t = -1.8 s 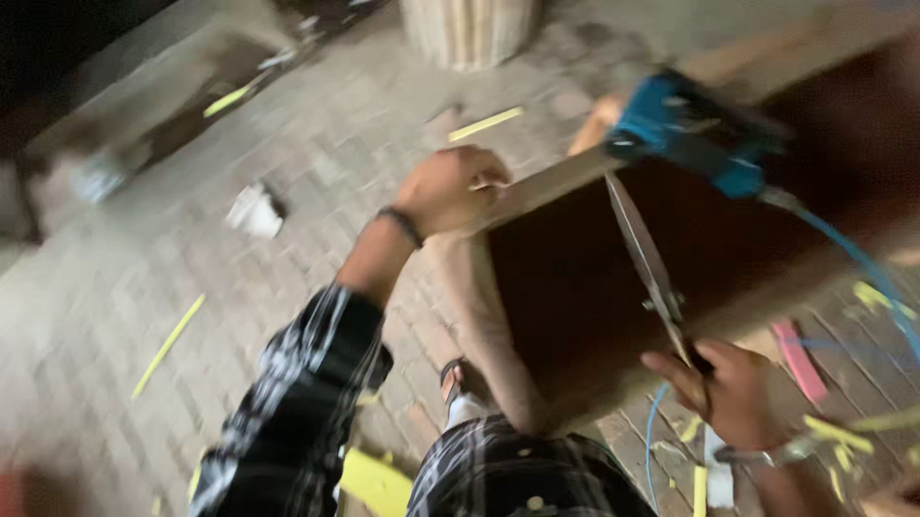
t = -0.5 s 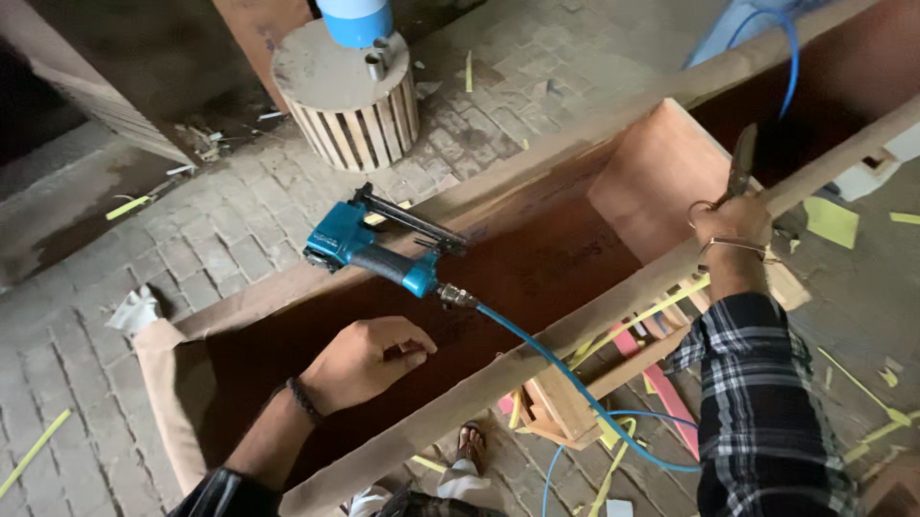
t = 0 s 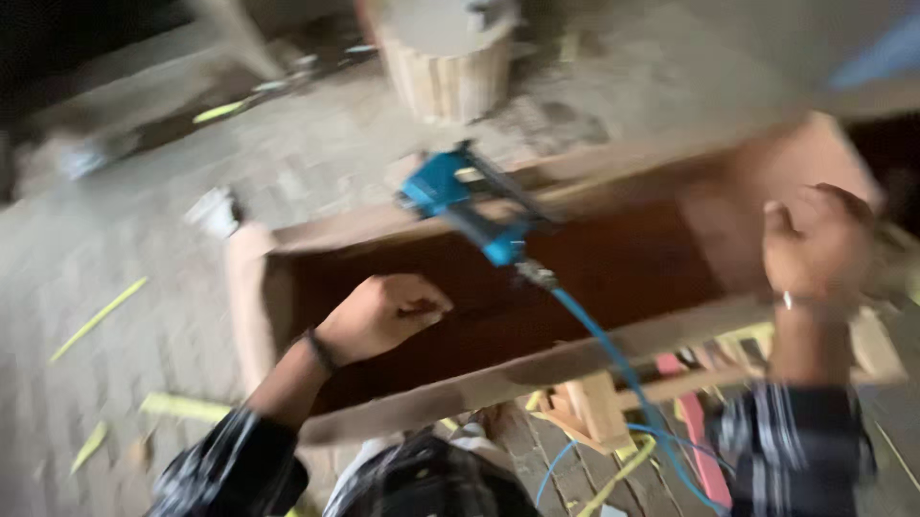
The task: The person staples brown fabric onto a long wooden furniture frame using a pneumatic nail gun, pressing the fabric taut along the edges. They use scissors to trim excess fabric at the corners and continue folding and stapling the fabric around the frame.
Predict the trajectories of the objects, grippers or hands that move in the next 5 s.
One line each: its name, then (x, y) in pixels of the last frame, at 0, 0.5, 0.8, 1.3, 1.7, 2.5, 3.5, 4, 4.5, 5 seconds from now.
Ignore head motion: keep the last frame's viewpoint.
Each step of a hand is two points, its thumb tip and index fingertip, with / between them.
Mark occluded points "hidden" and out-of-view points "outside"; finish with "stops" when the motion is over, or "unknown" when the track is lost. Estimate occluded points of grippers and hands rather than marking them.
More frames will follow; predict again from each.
large metal scissors: hidden hidden hidden hidden hidden hidden (834, 289) (626, 302) (454, 314) (310, 323)
brown upholstery fabric: (252, 294) (252, 294) (254, 319) (233, 326) (241, 322) (251, 324) (251, 338) (248, 316) (241, 294) (244, 301)
left hand: (435, 318)/(444, 306) (258, 257)/(258, 246) (274, 273)/(273, 251) (280, 281)/(280, 271) (287, 270)/(290, 264) (279, 274)/(279, 267) (243, 282)/(235, 271) (212, 275)/(206, 261) (221, 253)/(216, 249) (241, 244)/(226, 246)
right hand: (766, 211)/(791, 202) (312, 289)/(325, 274) (312, 300)/(324, 300) (281, 312)/(301, 319) (283, 295)/(304, 275) (309, 286)/(321, 286) (736, 277)/(738, 274) unknown

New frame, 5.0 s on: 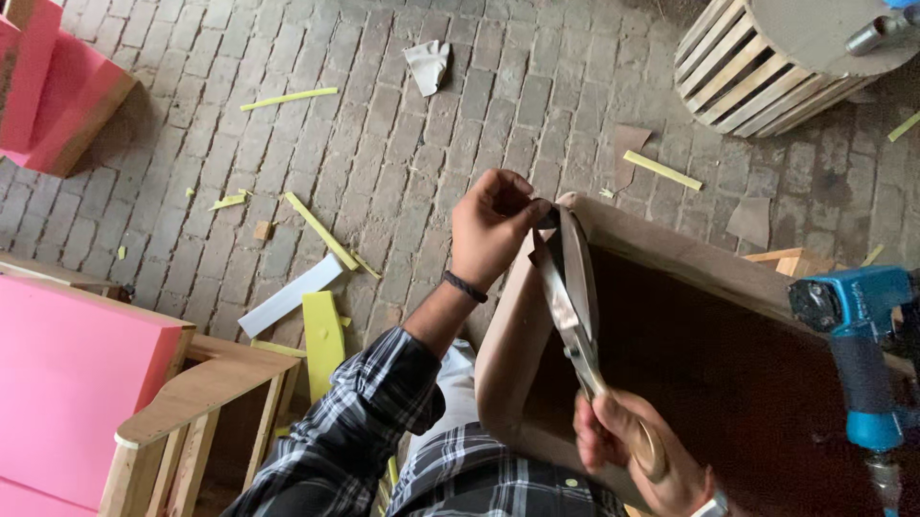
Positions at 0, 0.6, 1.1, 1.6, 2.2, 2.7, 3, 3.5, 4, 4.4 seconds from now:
large metal scissors: (578, 345) (559, 288) (690, 339) outside outside hidden hidden hidden hidden hidden
brown upholstery fabric: (532, 280) (524, 287) (550, 286) (550, 286) (550, 286) (550, 286) (551, 279) (554, 284) (545, 289) (543, 293)
left hand: (543, 204)/(528, 196) (531, 214)/(507, 209) (509, 226)/(511, 194) (780, 485)/(807, 492) (774, 472)/(799, 469) (533, 203)/(539, 190) (547, 215)/(556, 204) (574, 247)/(595, 233) (574, 258)/(581, 245) (565, 256)/(580, 243)
right hand: (612, 395)/(591, 428) (566, 329)/(567, 361) (669, 397)/(661, 415) outside outside (593, 353)/(655, 289) (577, 265)/(608, 239) (602, 275)/(626, 268) (596, 284)/(595, 272) (582, 272)/(590, 277)

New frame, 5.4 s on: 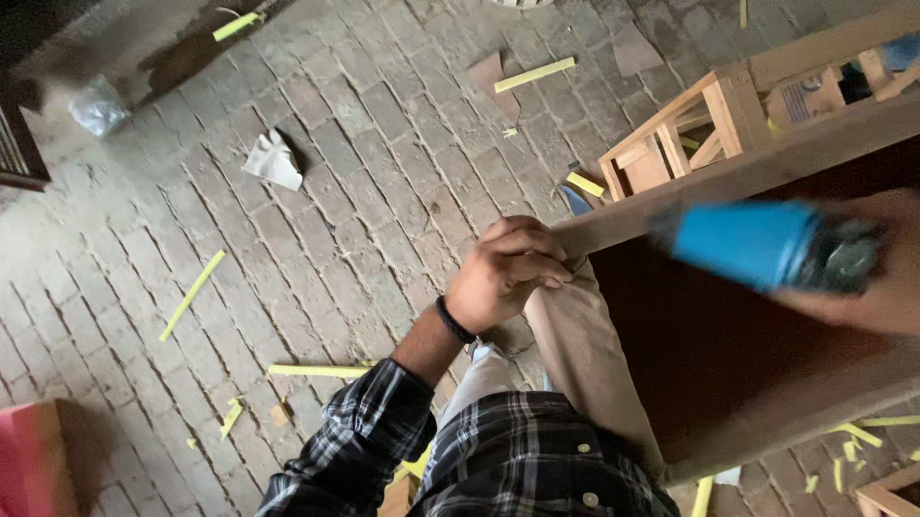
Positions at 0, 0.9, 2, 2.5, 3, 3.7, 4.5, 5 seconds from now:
blue pneumatic nail gun: (769, 244) (750, 248) (663, 240) (781, 184) (772, 145) (754, 145) (762, 150) (747, 159)
brown upholstery fabric: (578, 327) (573, 331) (571, 328) (567, 315) stops
left hand: (555, 281)/(564, 275) (556, 278)/(566, 271) (555, 279)/(563, 274) (551, 255)/(554, 242) (533, 247)/(542, 240) (541, 245)/(548, 233) (536, 248)/(543, 238) (545, 250)/(555, 233)
right hand: (766, 275)/(764, 236) (720, 308)/(714, 273) (680, 280)/(688, 243) (742, 226)/(780, 219) (727, 202)/(789, 127) (706, 194)/(757, 115) (708, 196)/(765, 114) (695, 203)/(738, 121)

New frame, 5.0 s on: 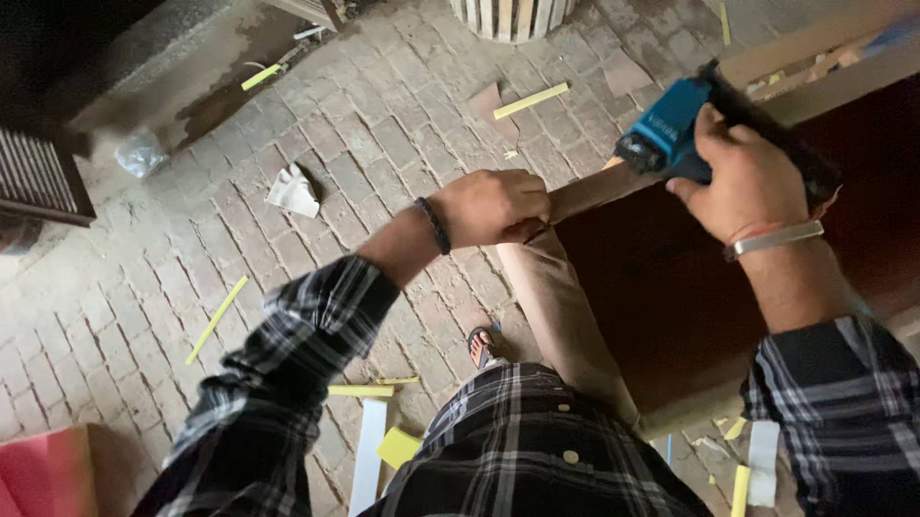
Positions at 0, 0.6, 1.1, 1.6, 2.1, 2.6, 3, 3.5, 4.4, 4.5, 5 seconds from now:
blue pneumatic nail gun: (697, 136) (633, 123) (630, 166) stops
brown upholstery fabric: (546, 287) (542, 280) (524, 284) (534, 279) (529, 293) (538, 296) (541, 303) (542, 298) (550, 301) (549, 298) (548, 293)
left hand: (529, 234)/(536, 217) (521, 254)/(525, 233) (500, 200)/(481, 194) (504, 199)/(489, 187) (512, 215)/(503, 186) (513, 219)/(513, 212) (528, 229)/(520, 213) (529, 231)/(538, 214) (545, 223)/(547, 196) (542, 213)/(547, 197) (523, 229)/(536, 202)
right hand: (668, 188)/(697, 110) (628, 169)/(643, 113) (531, 242)/(517, 223) (525, 199)/(518, 199) (527, 213)/(527, 192) (542, 231)/(546, 221) (546, 249)/(555, 234) (560, 235)/(562, 219) (561, 230)/(564, 217) (559, 232)/(556, 220) (555, 223)/(557, 210)

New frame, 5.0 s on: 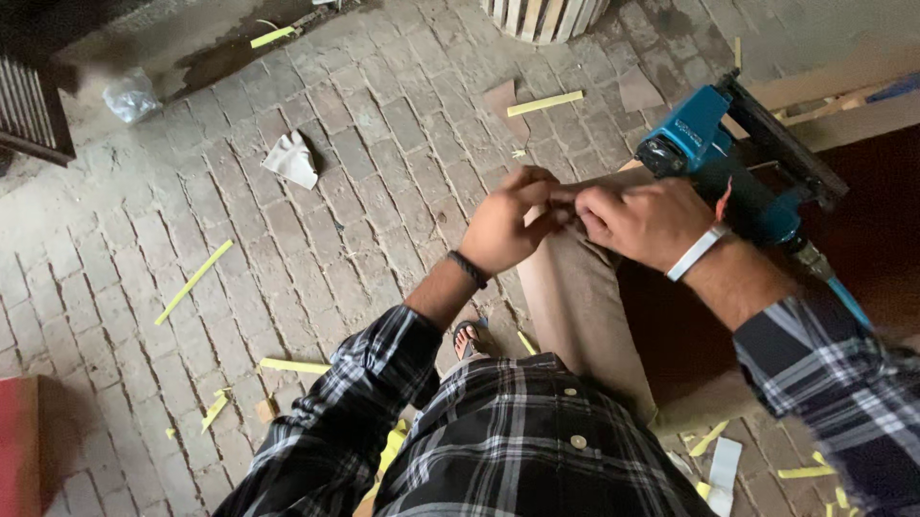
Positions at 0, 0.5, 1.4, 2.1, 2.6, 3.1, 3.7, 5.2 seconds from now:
left hand: (553, 219)/(573, 193) (544, 217)/(564, 195) (529, 224)/(562, 193) (530, 231)/(561, 202) (541, 229)/(566, 200) (543, 227)/(566, 196) (559, 220)/(563, 199) (556, 211)/(544, 181)
right hand: (586, 217)/(590, 205) (580, 218)/(585, 209) (577, 221)/(580, 207) (582, 215)/(588, 204) (587, 216)/(588, 207) (599, 210)/(604, 212) (591, 245)/(605, 229) (592, 235)/(591, 233)

